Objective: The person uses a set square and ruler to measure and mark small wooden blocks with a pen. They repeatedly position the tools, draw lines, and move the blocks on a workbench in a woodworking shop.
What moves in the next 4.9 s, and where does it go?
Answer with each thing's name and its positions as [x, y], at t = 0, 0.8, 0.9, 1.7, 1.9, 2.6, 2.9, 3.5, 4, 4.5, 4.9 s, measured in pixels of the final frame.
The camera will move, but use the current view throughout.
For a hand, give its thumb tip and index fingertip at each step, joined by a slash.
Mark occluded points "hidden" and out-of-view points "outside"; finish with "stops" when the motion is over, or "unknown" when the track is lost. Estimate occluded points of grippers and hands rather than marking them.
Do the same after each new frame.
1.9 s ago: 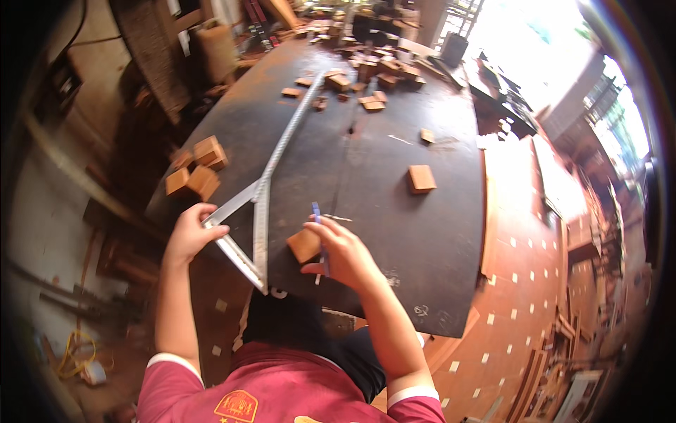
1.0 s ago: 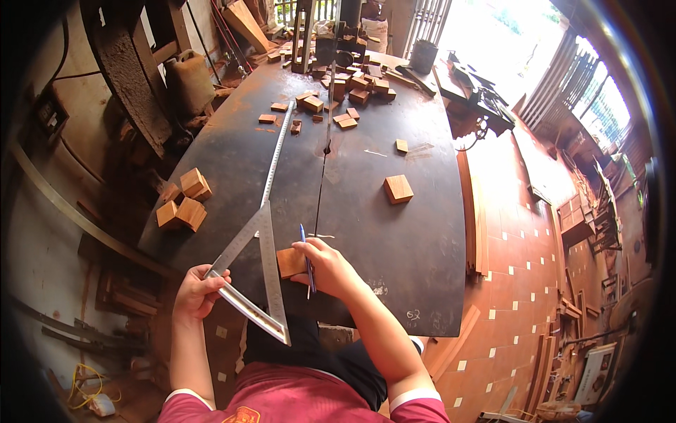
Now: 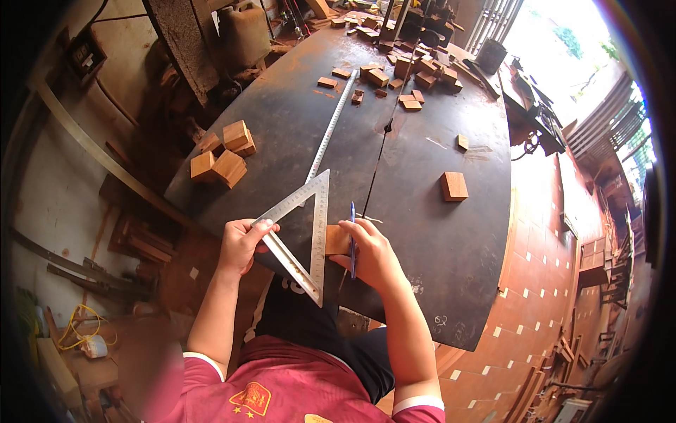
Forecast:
metal triangular set square: [301, 235] [304, 237] [305, 237] [304, 237] [304, 238] [305, 238] [305, 238] [306, 239] [305, 238] [317, 238] [317, 237]
blue ballpoint pen: [353, 240] [373, 239] [371, 236] [370, 232] [369, 233] [369, 234] [367, 234] [371, 237] [387, 229] [379, 231] [373, 236]
left hand: [267, 220]/[274, 230] [270, 222]/[278, 235] [271, 222]/[279, 234] [271, 227]/[278, 239] [271, 225]/[278, 238] [271, 226]/[278, 240] [271, 226]/[278, 240] [271, 228]/[277, 241] [271, 227]/[279, 240] [282, 226]/[290, 240] [282, 227]/[289, 240]
right hand: [334, 258]/[342, 223] [352, 233]/[350, 230] [350, 234]/[347, 230] [352, 227]/[348, 224] [350, 228]/[347, 226] [348, 230]/[346, 227] [348, 231]/[346, 227] [350, 234]/[347, 234] [369, 222]/[364, 224] [358, 226]/[357, 225] [355, 229]/[356, 228]

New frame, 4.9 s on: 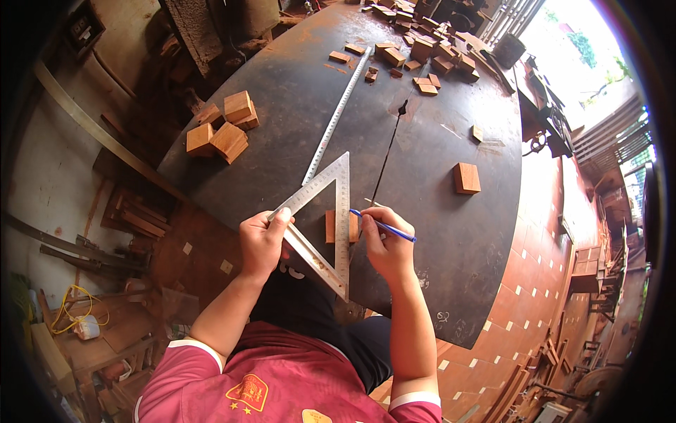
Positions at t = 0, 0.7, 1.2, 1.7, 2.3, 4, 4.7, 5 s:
metal triangular set square: [322, 223] [306, 217] [267, 194] stops
blue ballpoint pen: [382, 225] [405, 227] [374, 224] [388, 220] [389, 234] [372, 240] [370, 226] [374, 224]
small square wooden block: [341, 226] [341, 226] [343, 228] [347, 222] [339, 250] [324, 244] [333, 227] [337, 223]
left hand: [284, 209]/[291, 223] [263, 202]/[271, 216] [229, 178]/[233, 189] [267, 219]/[248, 187] [332, 284]/[342, 224] [321, 241]/[313, 219] [318, 239]/[309, 206] [240, 197]/[227, 181]
right hand: [364, 216]/[364, 214] [385, 219]/[380, 223] [348, 245]/[358, 208] [351, 242]/[366, 204] [354, 272]/[362, 225] [348, 263]/[347, 228] [349, 246]/[356, 213] [344, 247]/[364, 222]

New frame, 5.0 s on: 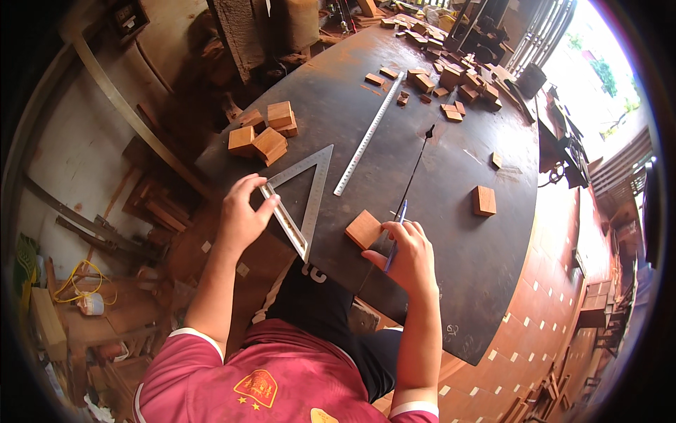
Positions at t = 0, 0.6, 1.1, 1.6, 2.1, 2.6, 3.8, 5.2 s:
long steel ruler: [370, 132] [370, 132] [370, 132] [372, 129] [373, 136] [362, 146] [360, 162] [358, 156]
blue ballpoint pen: [396, 235] [394, 237] [393, 234] [389, 234] [383, 234] [379, 239] [379, 241] [385, 246]
small square wooden block: [363, 229] [366, 229] [366, 230] [366, 230] [363, 228] [353, 238] stops
left hand: [275, 197]/[264, 181] [278, 202]/[260, 176] [281, 185]/[267, 163] [339, 188]/[330, 177] [340, 192]/[338, 186] [329, 229]/[327, 224] [332, 235]/[332, 213] [334, 236]/[332, 214]
right hand: [366, 254]/[387, 232] [366, 250]/[386, 234] [379, 249]/[384, 216] [355, 250]/[384, 220] [350, 244]/[378, 223] [363, 256]/[365, 225] [363, 259]/[364, 231] [379, 241]/[374, 220]

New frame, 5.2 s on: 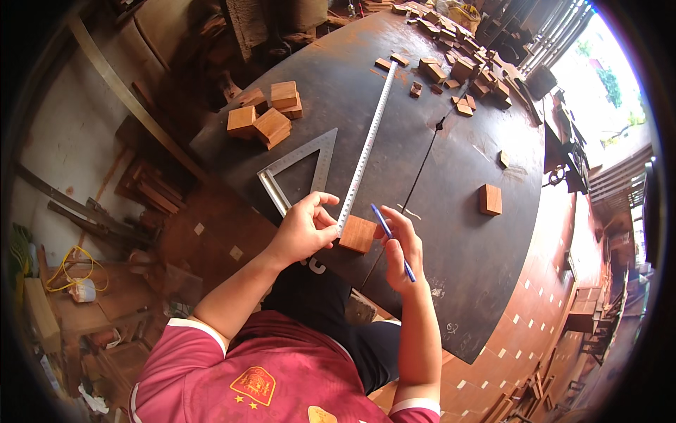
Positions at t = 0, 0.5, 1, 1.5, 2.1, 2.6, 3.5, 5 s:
blue ballpoint pen: [393, 242] [382, 253] [383, 253] [380, 252] stops
right hand: [388, 238]/[382, 213] [363, 236]/[369, 235] [361, 238]/[371, 239] stops

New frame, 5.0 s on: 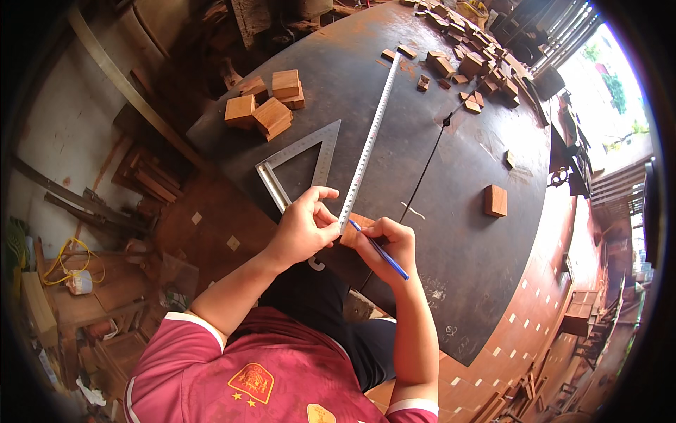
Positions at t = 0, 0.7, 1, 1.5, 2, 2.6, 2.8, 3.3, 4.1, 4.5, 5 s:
metal triangular set square: [300, 172] [300, 172] [300, 172] [300, 172] [300, 172] [302, 177] [303, 177] [309, 176] [345, 213] stops
long steel ruler: [371, 141] [369, 141] [369, 140] [375, 126] [363, 112] stops
blue ballpoint pen: [378, 250] [378, 249] [379, 247] [406, 237] [388, 231] [391, 235] [391, 233] [390, 232] [420, 242] [418, 229] [416, 230]
left hand: [340, 225]/[336, 197] [338, 223]/[334, 197] [338, 224]/[335, 196] [342, 203]/[335, 174] [275, 177]/[256, 152] [275, 179]/[252, 156] [275, 182]/[252, 162] [274, 169]/[279, 161] [310, 202]/[313, 204] stops
right hand: [359, 234]/[368, 240] [359, 234]/[369, 241] [360, 232]/[368, 240] [385, 219]/[394, 212] [353, 248]/[382, 207] [367, 251]/[380, 212] [366, 249]/[382, 212] [363, 248]/[381, 210] [401, 225]/[400, 221] [395, 222]/[391, 217] [394, 222]/[389, 218]

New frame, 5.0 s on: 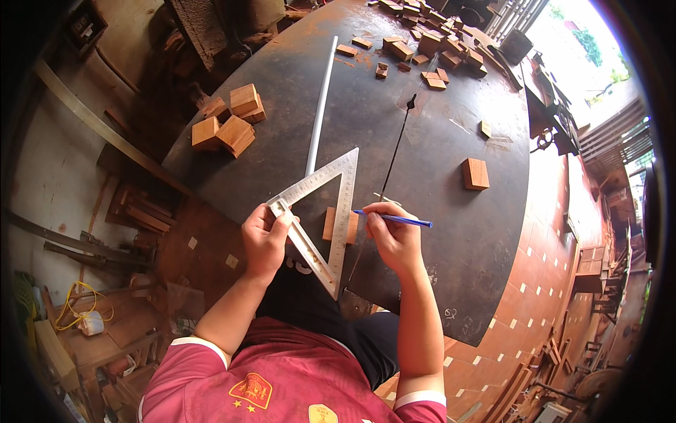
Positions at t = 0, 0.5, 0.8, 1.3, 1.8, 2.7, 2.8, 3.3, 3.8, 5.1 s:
metal triangular set square: [320, 217] [321, 217] [320, 217] [321, 217] [320, 217] [268, 188] stops
blue ballpoint pen: [393, 218] [390, 219] [390, 220] [390, 220] [389, 222] [414, 215] [412, 215] [418, 213] [424, 210] [423, 218]
small square wooden block: [340, 225] [340, 225] [340, 225] [340, 225] [340, 225] [340, 225] [340, 225] [340, 225] [335, 209] [205, 145]
left hand: [284, 210]/[287, 212] [286, 210]/[287, 212] [285, 211]/[288, 212] [285, 210]/[288, 212] [286, 211]/[288, 212] [230, 179]/[236, 175] [234, 179]/[239, 175] [310, 229]/[297, 184] [322, 232]/[323, 175] [193, 150]/[202, 132]
right hand: [369, 214]/[363, 211] [368, 217]/[361, 213] [368, 216]/[361, 213] [367, 217]/[361, 213] [367, 218]/[360, 215] [388, 208]/[384, 207] [388, 208]/[384, 207] [396, 203]/[390, 204] [405, 200]/[400, 202] [402, 209]/[397, 210]

